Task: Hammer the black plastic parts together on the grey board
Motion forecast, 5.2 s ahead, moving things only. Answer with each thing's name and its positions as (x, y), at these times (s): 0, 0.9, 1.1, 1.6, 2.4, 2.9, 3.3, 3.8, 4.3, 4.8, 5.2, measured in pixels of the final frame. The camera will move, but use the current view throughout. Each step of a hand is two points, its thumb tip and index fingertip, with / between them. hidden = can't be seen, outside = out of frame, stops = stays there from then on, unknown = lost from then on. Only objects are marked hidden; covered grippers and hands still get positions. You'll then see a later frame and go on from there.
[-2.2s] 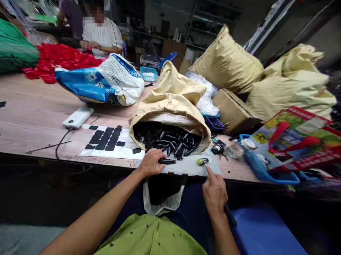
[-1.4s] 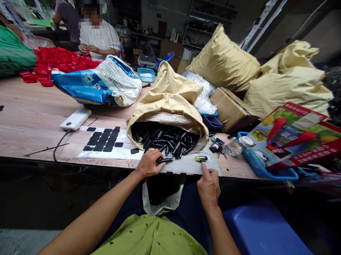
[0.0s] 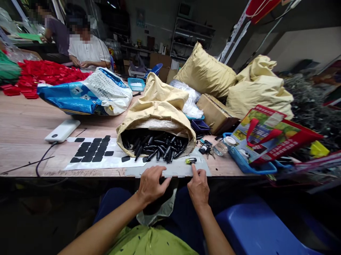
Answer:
small mallet with yellow and black head: (193, 168) (193, 168) (194, 168) (193, 170) (162, 173) (182, 167) (198, 168) stops
black plastic part: hidden (158, 167) (158, 166) (158, 167) (157, 166) (159, 167) (159, 166) (159, 169) (162, 200) hidden hidden
black plastic part: (139, 153) (139, 153) (139, 153) (139, 153) (139, 153) (139, 153) (139, 153) (139, 153) (139, 153) (138, 155) (148, 161)
left hand: (168, 177)/(166, 170) (160, 170)/(159, 165) (161, 169)/(160, 165) (160, 170)/(160, 165) (161, 169)/(160, 165) (160, 169)/(159, 165) (160, 164)/(159, 165) (160, 172)/(159, 167) (163, 204)/(162, 196) (139, 157)/(136, 157) (146, 164)/(144, 163)
right hand: (196, 177)/(193, 165) (196, 177)/(193, 165) (196, 176)/(193, 165) (194, 176)/(194, 167) (167, 180)/(163, 169) (185, 174)/(183, 164) (199, 177)/(198, 167) stops

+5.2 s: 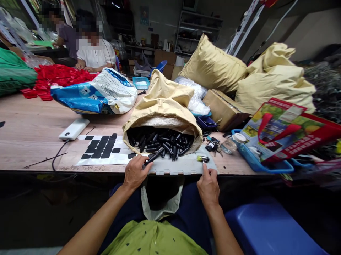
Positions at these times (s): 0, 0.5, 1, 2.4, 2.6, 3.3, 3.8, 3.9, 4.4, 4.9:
small mallet with yellow and black head: (204, 166) (205, 169) (205, 169) (205, 169) (205, 169) (205, 169) (204, 169) (209, 169) (176, 171) (169, 167)
black plastic part: (152, 158) (170, 173) (173, 180) (171, 180) (173, 181) (170, 179) (163, 164) stops
left hand: (151, 161)/(149, 160) (165, 174)/(166, 172) (167, 181)/(172, 178) (166, 180)/(170, 181) (167, 180)/(171, 180) (167, 181)/(170, 179) (165, 166)/(165, 162) stops
right hand: (205, 175)/(203, 164) (177, 180)/(179, 166) (171, 183)/(172, 183) (172, 182)/(171, 185) (172, 186)/(172, 184) (172, 185)/(170, 179) (200, 183)/(204, 176) (202, 183)/(205, 177) (178, 185)/(177, 172) (175, 182)/(171, 168)

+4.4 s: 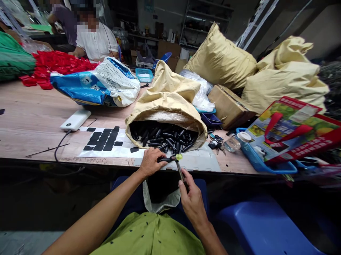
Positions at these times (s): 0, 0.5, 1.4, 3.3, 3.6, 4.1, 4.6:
small mallet with yellow and black head: (179, 166) (172, 163) (205, 162) (201, 160) (175, 164) (172, 166) (210, 161)
left hand: (166, 163)/(166, 158) (166, 163)/(165, 158) (166, 160)/(166, 158) (166, 162)/(166, 158) (167, 162)/(166, 158) (166, 162)/(166, 157) (164, 151)/(163, 160)
right hand: (181, 181)/(180, 168) (178, 177)/(174, 164) (204, 175)/(206, 164) (195, 179)/(197, 166) (178, 181)/(177, 167) (179, 182)/(177, 168) (205, 171)/(210, 164)

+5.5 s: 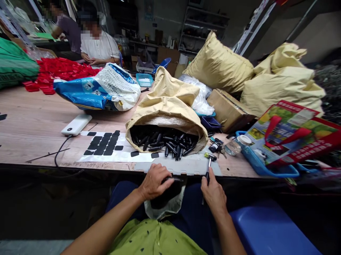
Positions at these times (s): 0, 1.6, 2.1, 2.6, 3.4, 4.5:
small mallet with yellow and black head: (209, 164) (209, 164) (194, 165) (176, 166) (197, 165) (205, 167)
black plastic part: (155, 149) (171, 164) stops
left hand: (173, 180)/(170, 179) (169, 166)/(167, 163) (168, 166)/(166, 161) (168, 166)/(166, 162) (164, 167)/(166, 161) (165, 165)/(166, 162)

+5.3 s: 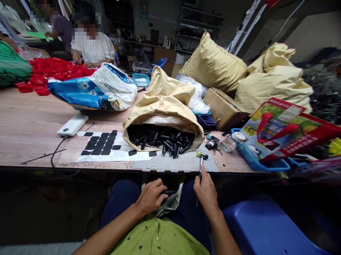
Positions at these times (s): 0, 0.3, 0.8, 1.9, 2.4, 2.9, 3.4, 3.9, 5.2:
small mallet with yellow and black head: (201, 163) (202, 162) (201, 163) (184, 164) (175, 165) (173, 164) (196, 160) (201, 163) (200, 161)
black plastic part: (143, 143) (143, 143) (141, 145) (166, 160) (166, 159) (164, 159) (166, 159) (167, 161) (167, 157)
left hand: (166, 196)/(168, 192) (158, 166)/(158, 165) (144, 147)/(142, 147) (164, 162)/(164, 158) (165, 162)/(164, 159) (165, 162)/(165, 158) (164, 163)/(165, 158) (163, 164)/(164, 159) (163, 156)/(162, 158)

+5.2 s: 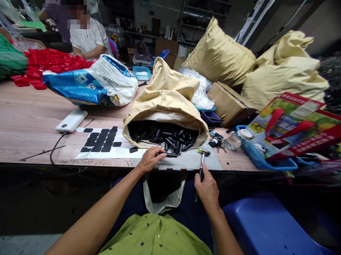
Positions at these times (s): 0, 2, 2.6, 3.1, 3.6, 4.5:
small mallet with yellow and black head: (203, 159) (203, 160) (203, 159) (202, 160) (202, 159) (187, 165)
black plastic part: hidden hidden hidden (145, 135) (144, 138) (168, 158)
right hand: (198, 173)/(203, 162) (199, 175)/(203, 163) (199, 175)/(203, 163) (199, 175)/(203, 163) (199, 175)/(203, 162) (188, 178)/(185, 170)

